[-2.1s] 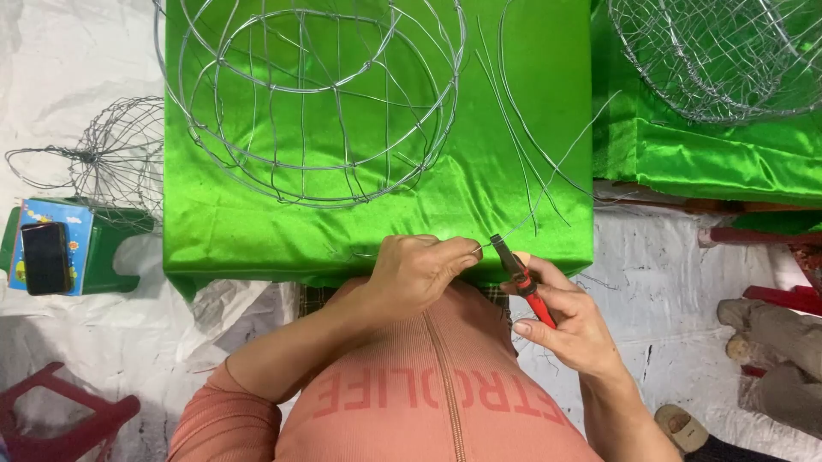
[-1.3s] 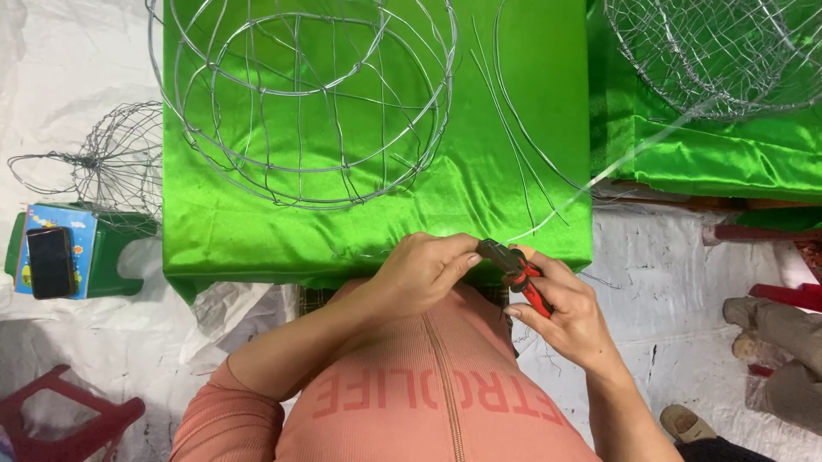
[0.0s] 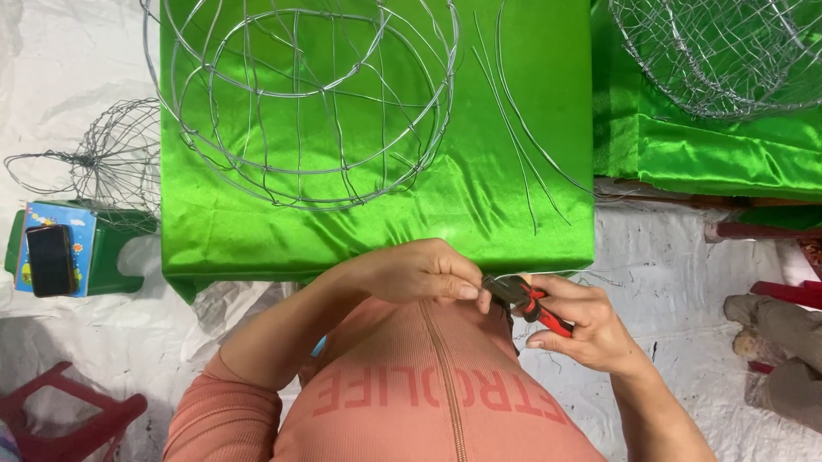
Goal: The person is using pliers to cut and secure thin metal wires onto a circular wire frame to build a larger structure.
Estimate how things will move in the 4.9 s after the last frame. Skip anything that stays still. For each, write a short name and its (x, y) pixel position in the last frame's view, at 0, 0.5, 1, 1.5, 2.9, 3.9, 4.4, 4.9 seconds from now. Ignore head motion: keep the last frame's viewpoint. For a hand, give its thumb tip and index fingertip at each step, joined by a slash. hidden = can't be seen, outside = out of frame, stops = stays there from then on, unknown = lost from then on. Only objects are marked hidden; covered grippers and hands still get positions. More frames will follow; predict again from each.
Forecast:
red and black pliers: (528, 302) (528, 282) (525, 285) (523, 285) (533, 276) (542, 275) (553, 290) (564, 292)
long thin metal wire: (495, 282) (604, 295) (603, 280) (600, 297) (565, 293) (578, 306) (577, 344) (604, 345)
left hand: (475, 295)/(484, 311) (475, 267)/(483, 283) (478, 265)/(486, 280) (477, 266)/(487, 281) (475, 259)/(489, 272) (485, 262)/(507, 265) (489, 282)/(502, 294) (491, 291)/(500, 305)
right hand: (524, 342)/(526, 318) (514, 322)/(514, 288) (507, 319)/(508, 289) (509, 303)/(519, 292) (513, 295)/(523, 273) (530, 298)/(541, 280) (544, 305)/(552, 288) (564, 321)/(567, 296)

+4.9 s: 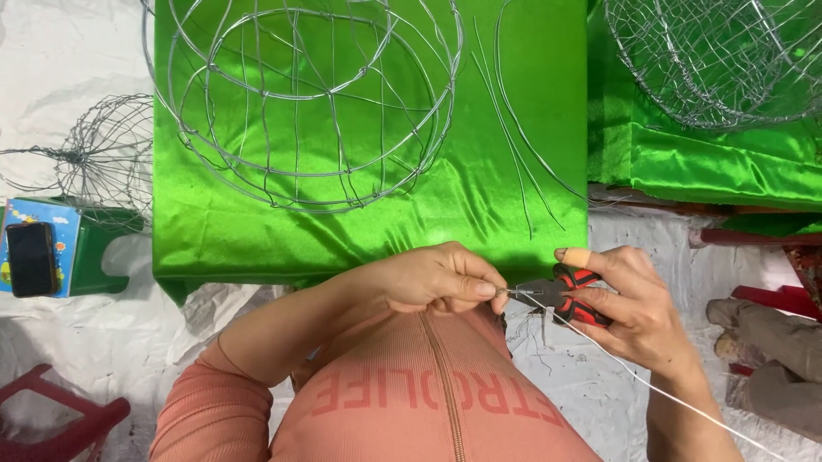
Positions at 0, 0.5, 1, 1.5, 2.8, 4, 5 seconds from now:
red and black pliers: (561, 295) (559, 302) (556, 265) (544, 255) (510, 268) (501, 259) (503, 260)
long thin metal wire: (601, 348) (611, 331) (593, 292) (591, 295) (580, 191) (572, 213) (574, 189)
left hand: (490, 293)/(499, 307) (492, 307)/(498, 321) (493, 236)/(506, 231) (466, 234)/(486, 242) (461, 229)/(477, 232) (446, 228)/(463, 228) (454, 233)/(469, 232)
right hand: (561, 323)/(564, 299) (566, 328)/(571, 306) (539, 295)/(556, 275) (526, 280)/(544, 257) (504, 317)/(496, 284) (491, 293)/(494, 278) (494, 303)/(499, 279)

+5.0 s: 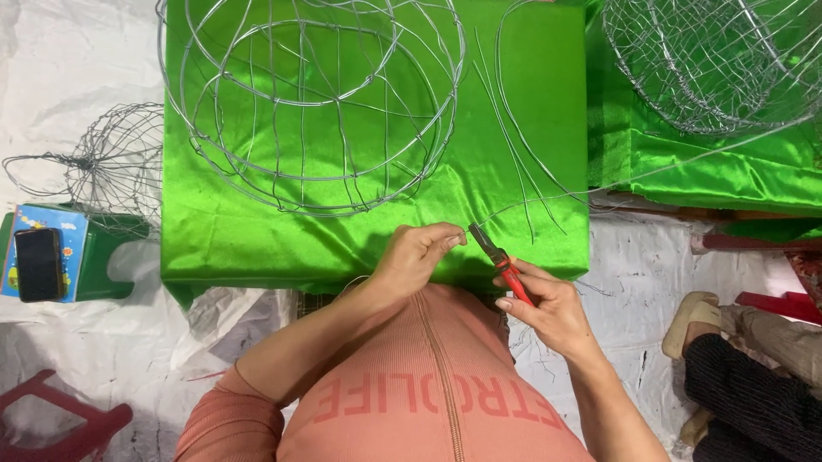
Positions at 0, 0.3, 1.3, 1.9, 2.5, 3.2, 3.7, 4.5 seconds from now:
red and black pliers: (502, 263) (508, 263) (516, 262) (513, 266) (496, 278) (500, 274) (502, 275) (500, 281)
long thin metal wire: (572, 194) (572, 189) (569, 203) (558, 172) (552, 215) (561, 210) (557, 215) (519, 180)
left hand: (454, 237)/(469, 236) (446, 229)/(462, 228) (454, 242)/(469, 242) (445, 236)/(462, 245) (455, 255)/(460, 275) (459, 259)/(463, 281) (460, 258)/(457, 283) (459, 256)/(482, 251)
right hand: (494, 306)/(498, 282) (497, 307)/(500, 279) (513, 306)/(516, 294) (503, 311)/(503, 286) (488, 307)/(497, 290) (494, 298)/(502, 279) (494, 297)/(503, 280) (494, 318)/(498, 294)

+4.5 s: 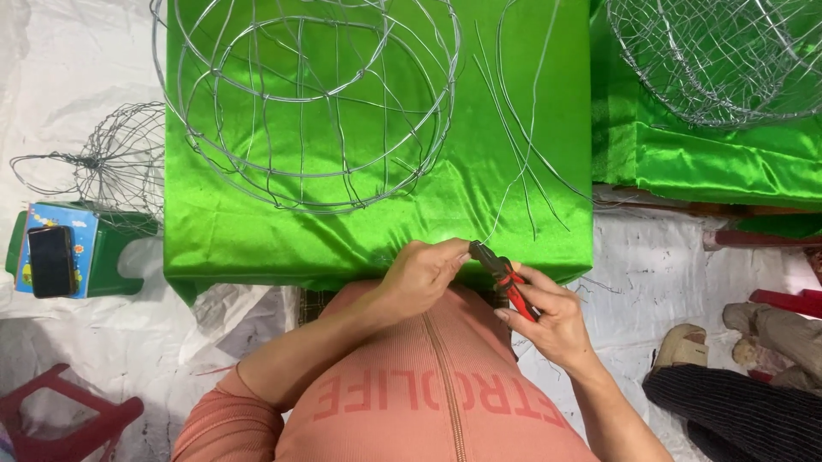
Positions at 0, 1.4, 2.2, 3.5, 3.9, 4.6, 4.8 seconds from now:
red and black pliers: (503, 277) (521, 277) (523, 274) (523, 258) (517, 255) (485, 277) (490, 278)
long thin metal wire: (523, 173) (541, 173) (575, 195) (525, 182) (527, 190) (517, 185) (518, 177)
left hand: (462, 252)/(484, 247) (457, 266)/(474, 278) (458, 269)/(471, 283) (414, 250)/(428, 247) (410, 257)/(423, 252) (436, 270)/(463, 214) (442, 272)/(471, 221)
right hand: (497, 315)/(502, 290) (514, 322)/(514, 289) (514, 313)/(518, 285) (510, 298)/(512, 271) (508, 295)/(510, 270) (482, 317)/(484, 287) (480, 311)/(488, 284)

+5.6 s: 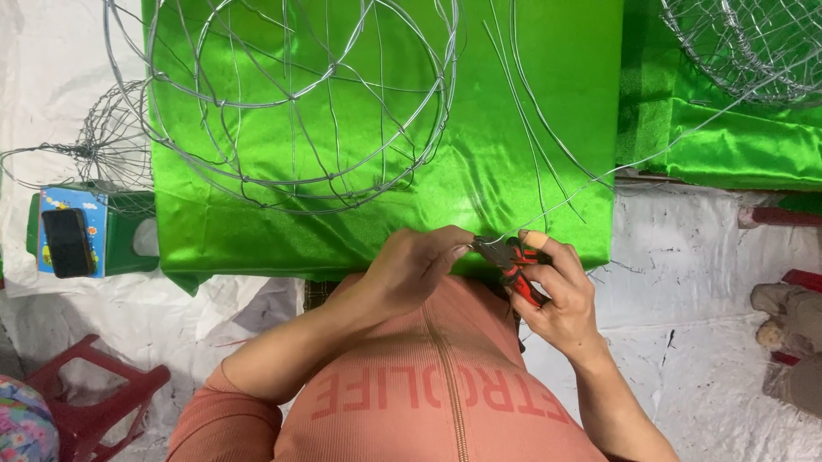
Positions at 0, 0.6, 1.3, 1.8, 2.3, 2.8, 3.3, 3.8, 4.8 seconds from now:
red and black pliers: (512, 263) (509, 268) (544, 311) (540, 286) (526, 261) (519, 260) (535, 251) (537, 250) (539, 279)
long thin metal wire: (575, 194) (565, 175) (545, 190) (565, 222) (556, 165) (556, 174) (612, 175) (616, 175) (618, 191)
left hand: (458, 242)/(483, 240) (457, 248)/(479, 240) (486, 278)/(490, 275) (489, 263)/(497, 262) (487, 225)/(513, 199) (486, 223)/(506, 201) (476, 217)/(492, 181) (489, 232)/(514, 234) (486, 259)/(502, 279)
right hand: (507, 276)/(516, 274) (504, 283)/(519, 245) (537, 350)/(537, 292) (527, 337)/(521, 261) (521, 334)/(521, 297) (517, 328)/(516, 307) (530, 300)/(525, 281) (521, 291)/(522, 261) (537, 336)/(531, 313)

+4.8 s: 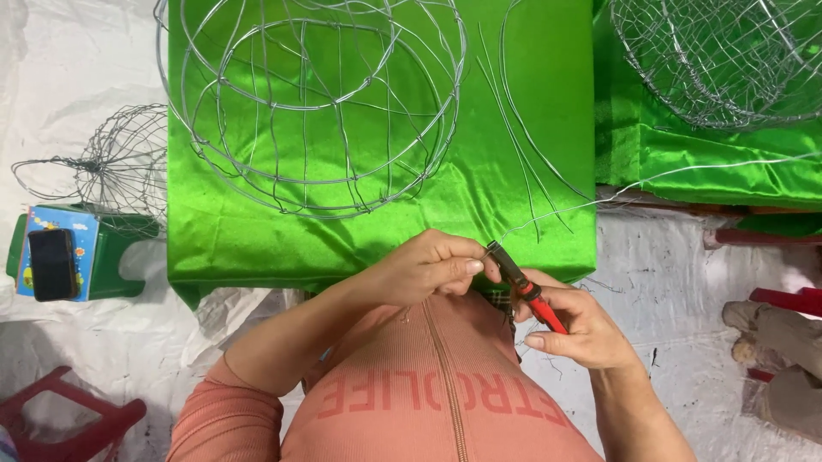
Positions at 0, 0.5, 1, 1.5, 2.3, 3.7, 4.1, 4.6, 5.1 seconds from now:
red and black pliers: (525, 289) (523, 281) (527, 284) (534, 287) (522, 300) (518, 275) (515, 278) stops
long thin metal wire: (591, 203) (584, 235) (590, 224) (597, 222) (581, 210) (576, 234) (581, 224) (581, 220) (568, 224)
left hand: (478, 264)/(492, 283) (465, 251)/(491, 246) (486, 268)/(488, 282) (489, 275)/(500, 287) (474, 287)/(486, 304) (467, 257)/(491, 263) (466, 248)/(488, 255) (463, 247)/(486, 250) (457, 246)/(479, 242)
right hand: (526, 343)/(519, 321) (517, 328)/(514, 317) (522, 335)/(513, 307) (521, 332)/(519, 312) (522, 348)/(512, 327) (512, 324)/(504, 301) (504, 332)/(495, 303) (505, 328)/(495, 308) (498, 320)/(494, 306)

